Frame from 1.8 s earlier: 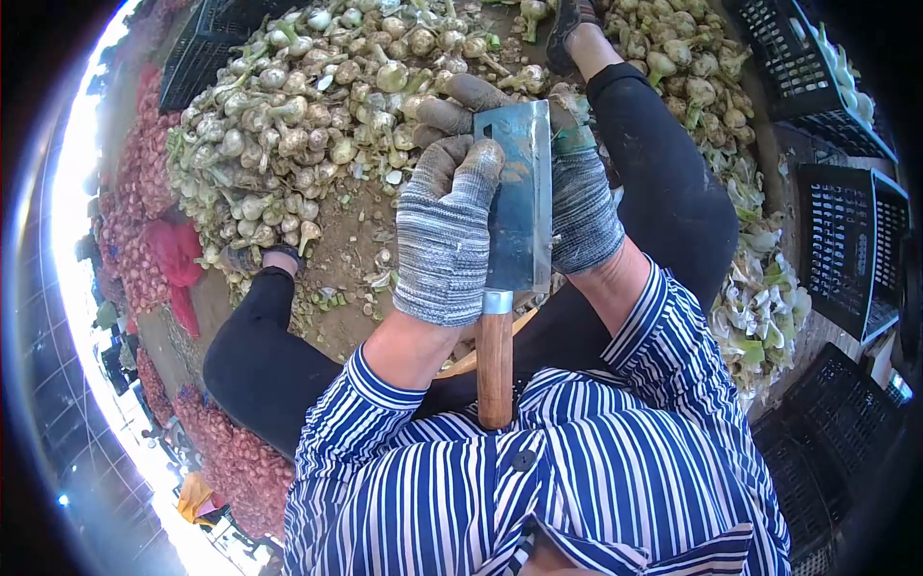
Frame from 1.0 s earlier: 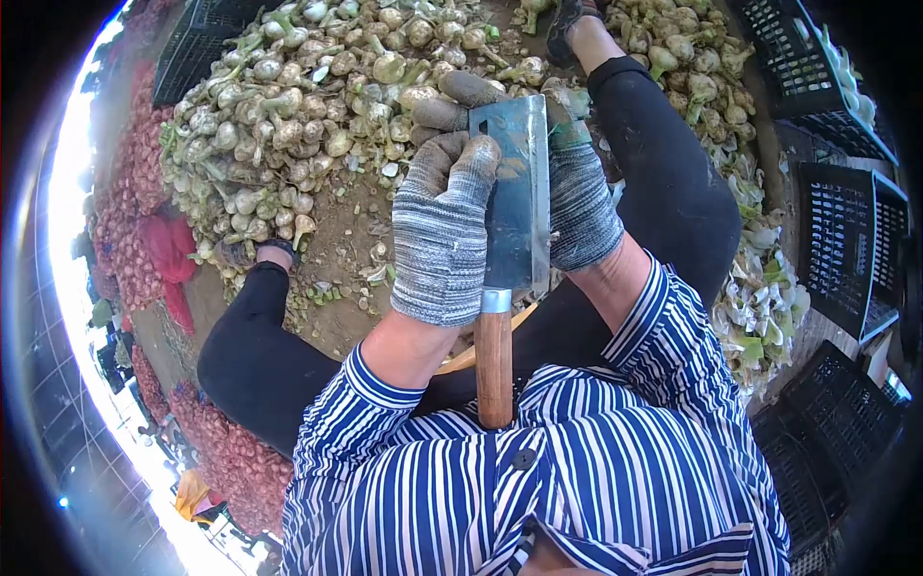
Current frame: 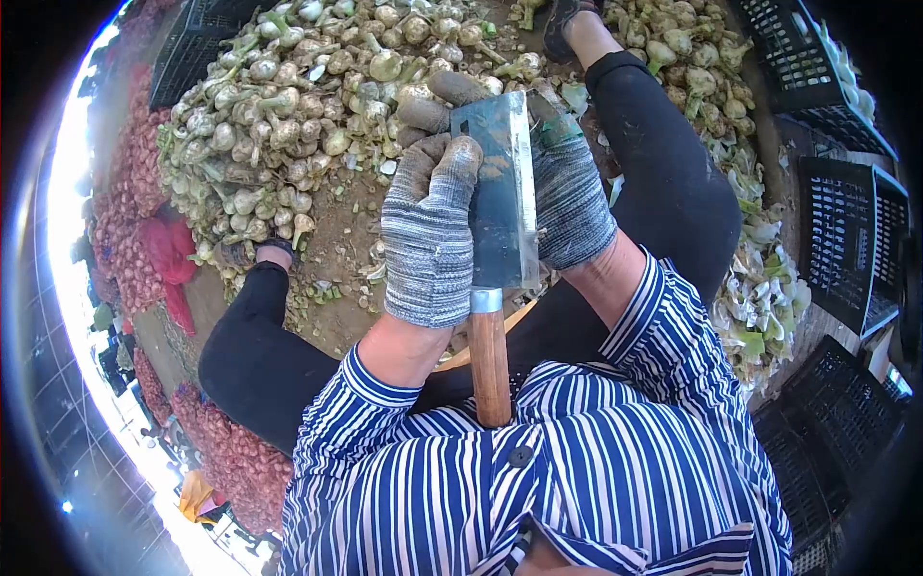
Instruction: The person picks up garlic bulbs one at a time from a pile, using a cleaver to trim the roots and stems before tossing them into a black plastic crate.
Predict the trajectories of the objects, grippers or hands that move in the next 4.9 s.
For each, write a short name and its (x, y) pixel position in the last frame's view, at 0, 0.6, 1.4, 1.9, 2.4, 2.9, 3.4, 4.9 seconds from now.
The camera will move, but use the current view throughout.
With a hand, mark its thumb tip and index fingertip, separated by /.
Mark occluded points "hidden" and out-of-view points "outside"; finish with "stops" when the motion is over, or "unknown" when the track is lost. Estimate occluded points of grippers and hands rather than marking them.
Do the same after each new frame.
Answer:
cleaver with wooden handle: (498, 242) (497, 241) (491, 244) (483, 239) (368, 184) (504, 79) (651, 31) (359, 253)
garlic bulb with stem: hidden hidden hidden hidden hidden hidden (532, 61) (337, 224)
left hand: (464, 144)/(477, 149) (468, 147)/(482, 150) (457, 151)/(472, 153) (446, 146)/(460, 144) (293, 135)/(299, 128) (401, 84)/(411, 84) (537, 77)/(518, 42) (344, 253)/(355, 220)
right hand: (558, 82)/(443, 86) (547, 83)/(439, 85) (539, 89)/(428, 94) (525, 89)/(444, 94) (465, 178)/(463, 161) (535, 153)/(548, 116) (651, 72)/(628, 79) (392, 248)/(371, 223)

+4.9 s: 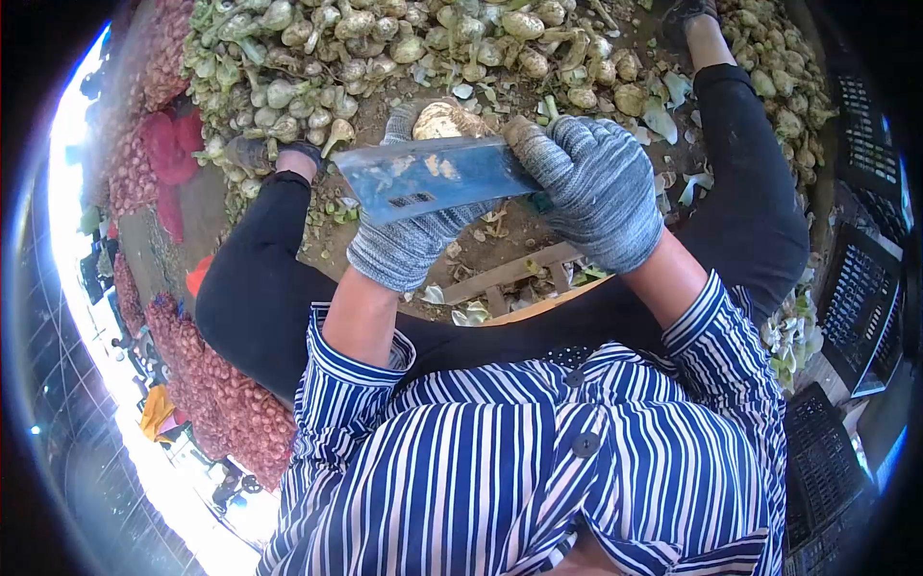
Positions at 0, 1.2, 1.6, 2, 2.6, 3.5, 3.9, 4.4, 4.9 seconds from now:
cleaver with wooden handle: (483, 170) (512, 153) (515, 189) (589, 90) (583, 109) (715, 91) (737, 88) (611, 90) (619, 96)
garlic bulb with stem: (444, 127) (500, 180) (474, 133) (444, 113) (454, 68) hidden hidden hidden hidden
garlic bulb with stem: (629, 99) (629, 99) (629, 99) (629, 99) (629, 99) (629, 89) (629, 82) (587, 92) (533, 44)
left hand: (451, 164)/(464, 130) (561, 230)/(516, 133) (487, 152)/(481, 105) (475, 136)/(443, 87) (466, 70)/(464, 58) (620, 87)/(610, 88) (610, 52)/(626, 62) (595, 101)/(588, 92) (537, 50)/(517, 30)
right hand: (527, 176)/(516, 138) (556, 163)/(552, 126) (554, 182)/(552, 140) (582, 139)/(593, 103) (587, 142)/(583, 135) (697, 112)/(696, 101) (718, 96)/(719, 87) (645, 135)/(644, 109) (627, 135)/(626, 122)

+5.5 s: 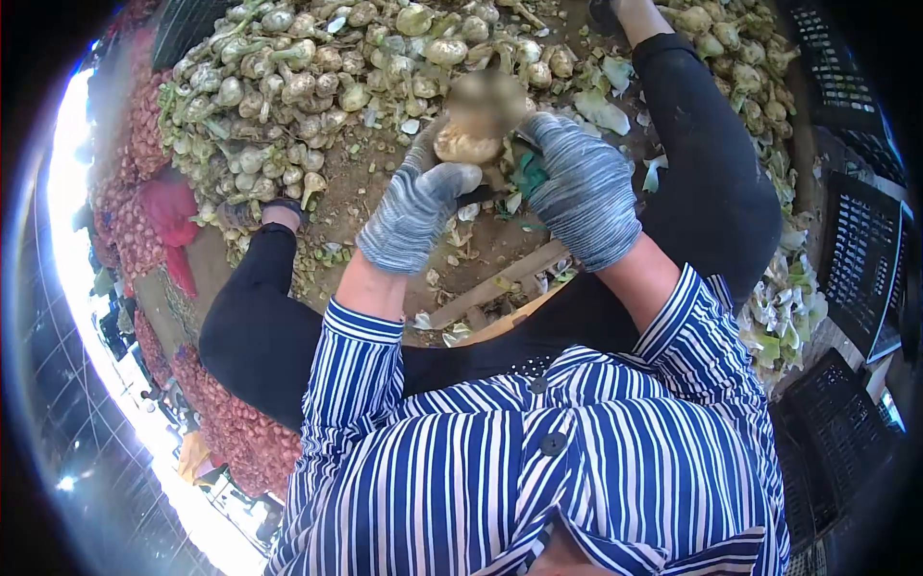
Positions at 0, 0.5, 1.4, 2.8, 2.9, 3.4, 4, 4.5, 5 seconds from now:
cleaver with wooden handle: (508, 130) (453, 186) (611, 89) (538, 85) (508, 97) (506, 117) (478, 135) (461, 180) (552, 62)
garlic bulb with stem: (467, 141) (434, 154) (391, 149) hidden hidden hidden hidden hidden hidden
small garlic bulb with stem: hidden (517, 110) (517, 110) (489, 124) (473, 131) (380, 115) (452, 146) (442, 144) (385, 145)
left hand: (473, 163)/(478, 121) (464, 189)/(468, 152) (415, 151)/(411, 137) (505, 119)/(498, 118) (489, 136)/(474, 128) (373, 121)/(352, 103) (483, 172)/(470, 126) (472, 186)/(460, 142) (414, 157)/(398, 125)
right hand: (526, 155)/(532, 135) (505, 196)/(493, 169) (597, 97)/(598, 89) (561, 123)/(559, 97) (548, 134)/(543, 111) (511, 155)/(515, 134) (516, 166)/(519, 144) (502, 181)/(493, 156) (562, 102)/(561, 74)

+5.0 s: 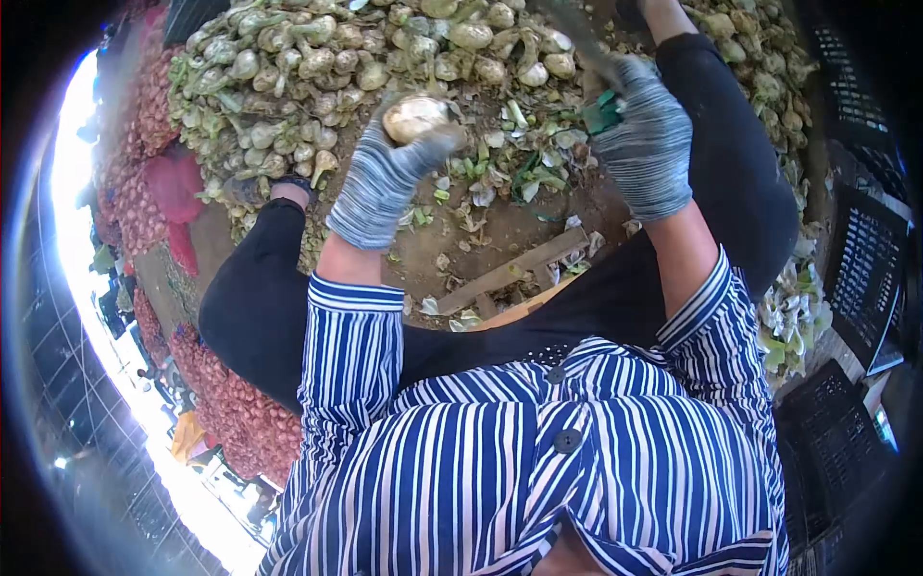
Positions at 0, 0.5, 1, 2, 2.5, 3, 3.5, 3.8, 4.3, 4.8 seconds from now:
cleaver with wooden handle: (591, 52) (647, 63) (630, 66) (528, 82) (550, 94) (529, 92) (560, 109) (601, 91) (633, 81) (602, 53)
small garlic bulb with stem: (415, 120) (446, 89) (467, 81) hidden hidden (440, 205) (426, 104) hidden hidden hidden
large garlic bulb with stem: (470, 35) (470, 35) (461, 41) (433, 195) (399, 149) (409, 143) (406, 60) hidden hidden hidden
garlic bulb with stem: (490, 71) (490, 71) (490, 71) (490, 71) (490, 71) (490, 71) (490, 71) (497, 70) (512, 70) (531, 70)
left hand: (448, 133)/(428, 101) (447, 59)/(447, 67) (486, 52)/(465, 44) (477, 236)/(443, 161) (373, 133)/(395, 115) (398, 174)/(428, 135) (397, 58)/(418, 50) outside (539, 62)/(514, 58) (545, 74)/(532, 69)
right hand: (599, 92)/(599, 65) (625, 92)/(632, 72) (614, 105)/(616, 75) (566, 114)/(562, 96) (535, 139)/(538, 112) (522, 151)/(533, 116) (544, 138)/(538, 140) (582, 115)/(575, 103) (618, 100)/(619, 85) (613, 104)/(616, 78)

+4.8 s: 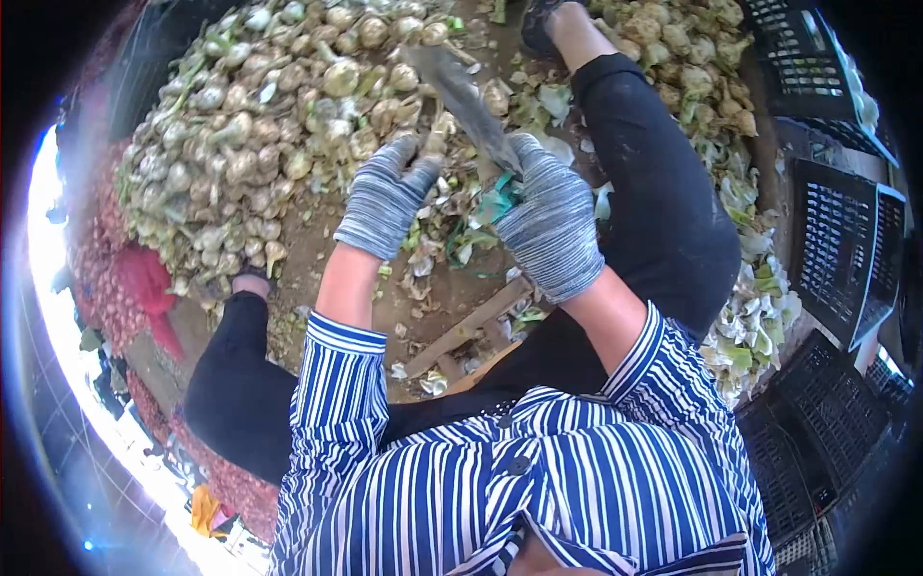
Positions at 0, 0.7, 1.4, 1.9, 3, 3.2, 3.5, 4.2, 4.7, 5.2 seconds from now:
cleaver with wooden handle: (485, 130) (456, 172) (398, 249) (438, 174) (518, 133) (484, 140) (406, 181) (413, 217) (400, 225) (384, 285)
garlic bulb with stem: (427, 153) (386, 157) (390, 215) (383, 240) (408, 184) (388, 222) (364, 297) (364, 296) (393, 299) (365, 325)
garlic bulb with stem: hidden hidden (388, 173) (388, 173) (403, 154) (387, 186) (359, 255) (352, 247) (381, 246) (360, 261)
left hand: (437, 160)/(428, 150) (350, 187)/(344, 169) (426, 256)/(412, 212) (409, 262)/(398, 217) (416, 155)/(393, 151) (384, 191)/(400, 179) (346, 276)/(365, 217) (341, 270)/(368, 236) (404, 272)/(386, 228) (366, 292)/(355, 249)
right hand: (504, 185)/(504, 153) (453, 209)/(458, 184) (452, 260)/(437, 235) (478, 195)/(465, 176) (505, 180)/(502, 148) (492, 186)/(489, 158) (444, 209)/(441, 187) (434, 246)/(432, 224) (445, 248)/(433, 224) (427, 271)/(408, 257)

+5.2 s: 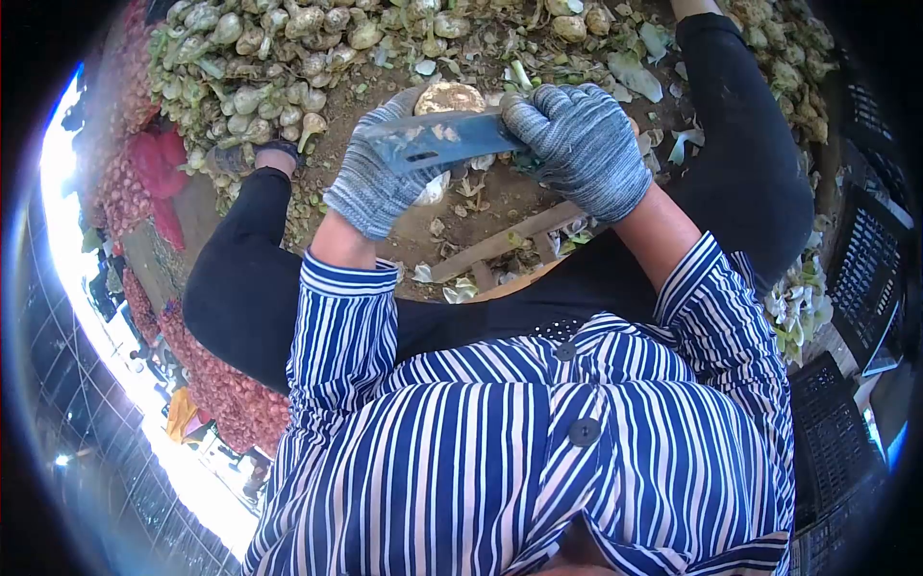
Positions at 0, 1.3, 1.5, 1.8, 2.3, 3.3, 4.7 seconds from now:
cleaver with wooden handle: (473, 135) (839, 113) (808, 72) (782, 56) (628, 21) (600, 50) (686, 32)
garlic bulb with stem: hidden hidden hidden (572, 23) (537, 37) (542, 39) (414, 83)
left hand: (452, 136)/(443, 94) outside (592, 30)/outside (586, 30)/(555, 10) (565, 40)/(551, 31) (549, 66)/(536, 40) (412, 57)/(424, 64)
right hand: (529, 133)/(513, 110) (810, 115)/(819, 103) (780, 74)/(783, 61) (754, 62)/(756, 48) (647, 68)/(650, 35) (601, 92)/(605, 65) (656, 57)/(663, 30)

